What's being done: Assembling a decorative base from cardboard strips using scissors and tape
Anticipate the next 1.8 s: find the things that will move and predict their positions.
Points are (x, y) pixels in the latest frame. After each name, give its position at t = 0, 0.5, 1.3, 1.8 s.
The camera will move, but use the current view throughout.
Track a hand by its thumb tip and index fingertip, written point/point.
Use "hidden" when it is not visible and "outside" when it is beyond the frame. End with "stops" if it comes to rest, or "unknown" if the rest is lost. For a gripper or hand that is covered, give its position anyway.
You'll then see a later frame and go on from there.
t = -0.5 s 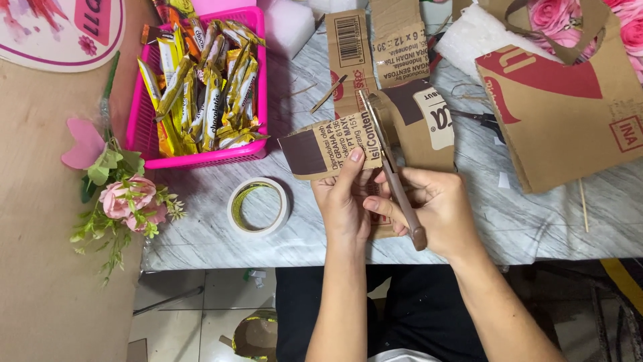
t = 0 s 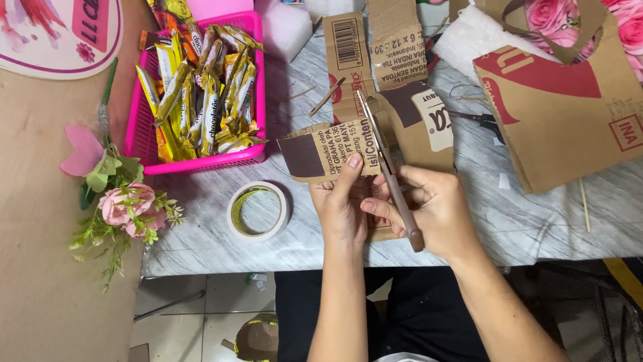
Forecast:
brown-handled scissors: (389, 173) (495, 121) (485, 142) (448, 158)
cardboard strip with 'Isi/Content' text: (328, 150) (333, 135) (332, 110) (332, 110)
cardboard strip with white logo and 'BOX' print: (422, 123) (422, 123) (442, 124) (480, 96)
left hand: (363, 154)/(349, 144) (346, 159)/(344, 156) (405, 163)/(408, 152) (386, 172)/(413, 157)
right hand: (363, 207)/(374, 186) (446, 153)/(464, 141) (455, 175)/(484, 141) (452, 183)/(464, 147)

